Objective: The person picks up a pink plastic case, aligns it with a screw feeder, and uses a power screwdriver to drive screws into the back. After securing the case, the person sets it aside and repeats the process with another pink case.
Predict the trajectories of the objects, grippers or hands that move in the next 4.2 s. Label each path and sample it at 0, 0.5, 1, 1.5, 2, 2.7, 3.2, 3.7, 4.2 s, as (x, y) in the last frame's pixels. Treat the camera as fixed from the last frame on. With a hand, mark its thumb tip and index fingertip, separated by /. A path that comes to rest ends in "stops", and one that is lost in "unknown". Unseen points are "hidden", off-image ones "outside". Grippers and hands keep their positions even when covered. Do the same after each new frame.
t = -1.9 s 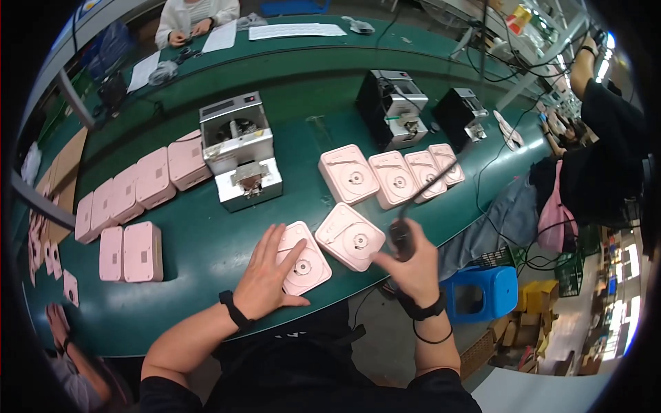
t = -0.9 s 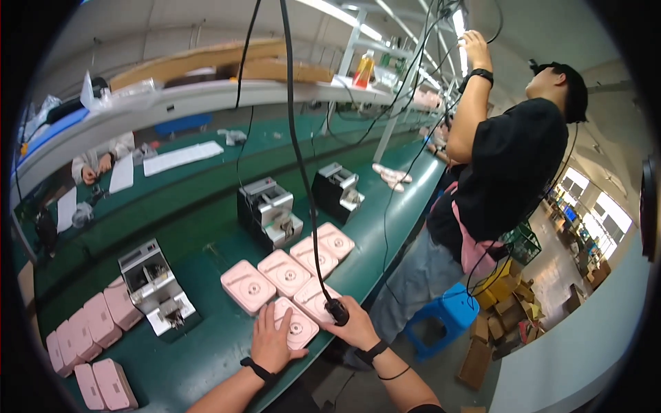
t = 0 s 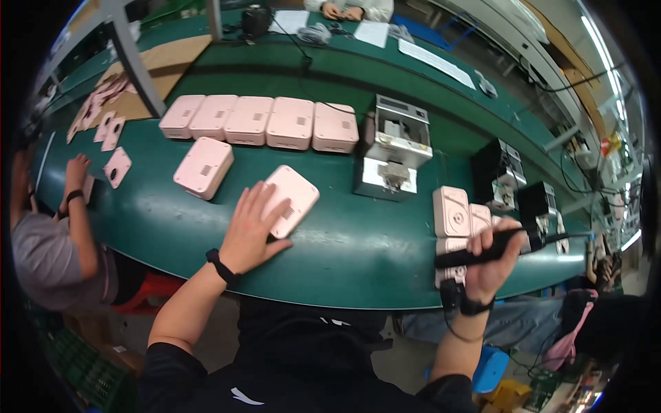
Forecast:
black power screwdriver: (491, 246) (463, 151) (465, 184) (458, 191) (462, 154) (445, 175) (460, 159) (434, 173) (464, 173)
pink plastic case: (286, 200) (373, 230) (369, 225) (369, 225) (381, 222) (381, 222) (391, 225) (392, 226) (384, 227)
left hand: (291, 242)/(289, 200) (356, 260)/(375, 224) (349, 254)/(371, 219) (351, 255)/(370, 218) (362, 250)/(383, 215) (366, 250)/(383, 215) (375, 251)/(394, 217) (376, 253)/(396, 219) (368, 253)/(388, 220)
right hand: (523, 236)/(502, 229) (480, 123)/(462, 128) (482, 161)/(465, 162) (467, 173)/(453, 173) (475, 130)/(457, 133) (456, 156)/(442, 157) (478, 134)/(459, 137) (445, 153)/(429, 154) (480, 147)/(459, 145)

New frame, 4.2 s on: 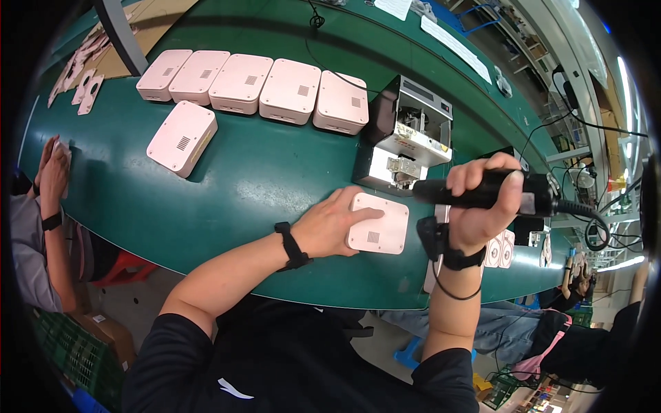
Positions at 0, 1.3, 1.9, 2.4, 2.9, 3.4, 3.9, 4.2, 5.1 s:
black power screwdriver: (485, 193) (480, 216) (492, 190) (467, 232) (446, 236) (441, 248) (482, 177) (466, 240) (512, 272)
pink plastic case: (377, 224) (357, 211) (358, 210) (358, 210) (359, 211) (359, 210) (371, 213) (373, 214) (373, 232)
left hand: (355, 247)/(381, 214) (336, 236)/(358, 201) (336, 235)/(359, 200) unknown
right hand: (511, 170)/(485, 158) (508, 201)/(482, 187) (529, 171)/(501, 159) (512, 217)/(475, 202) (477, 227)/(447, 208) (467, 252)/(441, 224) (517, 160)/(487, 151) (523, 239)/(476, 207) (558, 287)/(527, 245)

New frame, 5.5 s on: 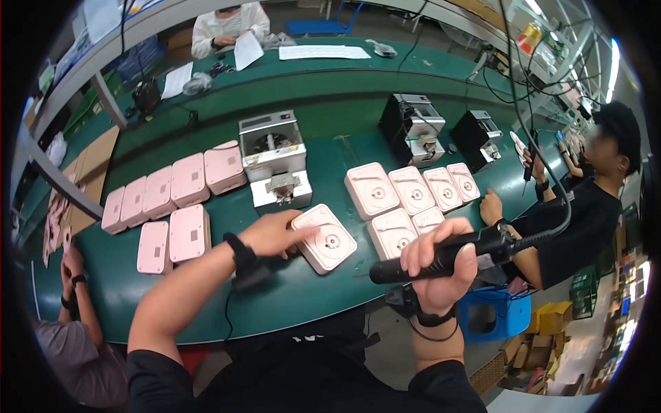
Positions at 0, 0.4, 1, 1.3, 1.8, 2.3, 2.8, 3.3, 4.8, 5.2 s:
black power screwdriver: (444, 258) (446, 265) (348, 243) (364, 246) (358, 247) (325, 138) (314, 156) (324, 182) (282, 185) (305, 145)
pink plastic case: (324, 239) (347, 222) (339, 226) stops
pink plastic case: (189, 232) (189, 232) (212, 255) (275, 265) (265, 267) (282, 245) (273, 243) hidden (272, 246) (271, 247)
left hand: (314, 233)/(301, 223) (332, 256)/(332, 211) (231, 286)/(226, 252) (262, 303)/(270, 267) (268, 303)/(258, 255) (277, 279)/(277, 229) (273, 280)/(273, 236) unknown
right hand: (477, 246)/(440, 235) (466, 257)/(442, 250) (317, 250)/(330, 244) (320, 249)/(331, 245) (338, 246)/(344, 240) (323, 110)/(320, 117) (315, 131)/(308, 135) (320, 165)/(319, 164) (276, 174)/(280, 170) (307, 111)/(298, 115)

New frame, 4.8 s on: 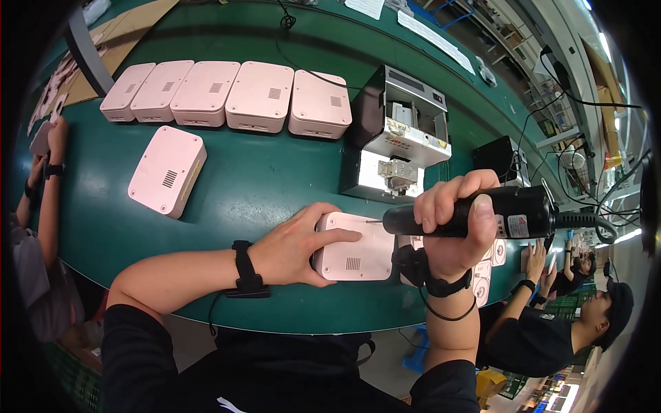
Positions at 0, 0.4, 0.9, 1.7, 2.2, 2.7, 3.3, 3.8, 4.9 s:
black power screwdriver: (470, 215) (509, 185) (467, 218) (508, 210) (502, 236) (483, 254) (500, 171) (473, 272) (495, 176)
pink plastic case: (355, 247) (352, 247) (349, 247) (347, 227) (353, 227) (355, 226) (354, 230) (345, 226) (345, 224)
right hand: (482, 203)/(464, 188) (542, 162)/(520, 148) (512, 200)/(476, 170) (542, 190)/(513, 170) (529, 211)/(502, 199) (502, 245)/(482, 230) (526, 150)/(502, 144) (516, 274)/(487, 239) (518, 153)/(497, 144)

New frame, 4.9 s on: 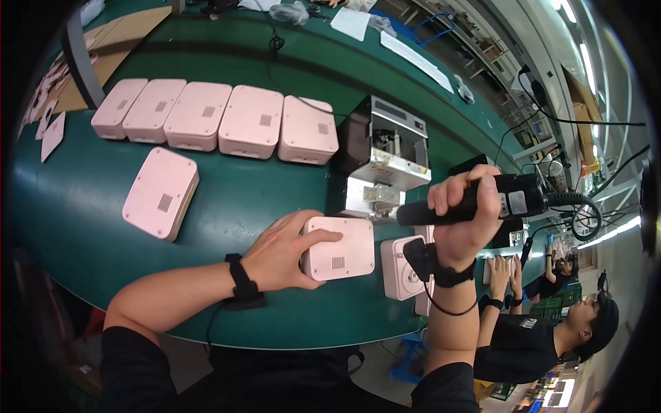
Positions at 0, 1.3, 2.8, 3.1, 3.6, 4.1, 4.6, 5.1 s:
black power screwdriver: (473, 202) (458, 316) (479, 318) (492, 212) (479, 234) (470, 236) (462, 239) (475, 201)
pink plastic case: (338, 248) (338, 252) (476, 273) hidden hidden hidden hidden hidden
pink plastic case: (160, 193) (160, 193) (267, 272) (354, 283) (344, 265) stops
left hand: (317, 279)/(337, 237) (326, 275)/(340, 235) (251, 301)/(268, 261) (320, 304)/(357, 267) (310, 289)/(346, 247) stops
right hand: (494, 182)/(475, 173) (513, 339)/(488, 300) (503, 318)/(488, 299) (509, 189)/(495, 181) (492, 210)/(486, 201) (484, 216)/(471, 206) (476, 224)/(462, 216) (501, 175)/(478, 170)

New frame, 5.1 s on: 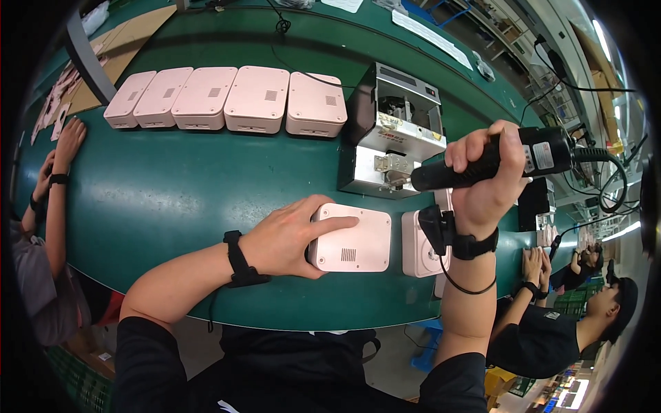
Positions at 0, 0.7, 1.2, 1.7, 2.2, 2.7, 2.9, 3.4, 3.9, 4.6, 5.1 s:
black power screwdriver: (491, 162) (458, 192) (489, 161) (439, 186) (428, 185) (491, 169) (497, 234) (488, 253) (476, 253) (490, 184) (450, 268)
pink plastic case: (351, 239) (352, 238) (352, 237) (352, 237) (348, 237) (347, 226) stops
left hand: (319, 267)/(355, 221) (322, 268)/(357, 221) (322, 266)/(358, 222) (324, 267)/(355, 222) (322, 267)/(353, 222) (315, 254)/(348, 209) stops
right hand: (517, 131)/(492, 127) (468, 167)/(453, 162) (521, 136)/(497, 130) (465, 162)/(430, 144) (427, 162)/(408, 148) (506, 141)/(486, 135) (522, 212)/(498, 197) (506, 248)/(488, 225) (489, 246)/(473, 228) (521, 159)/(493, 151) (483, 268)/(457, 234)

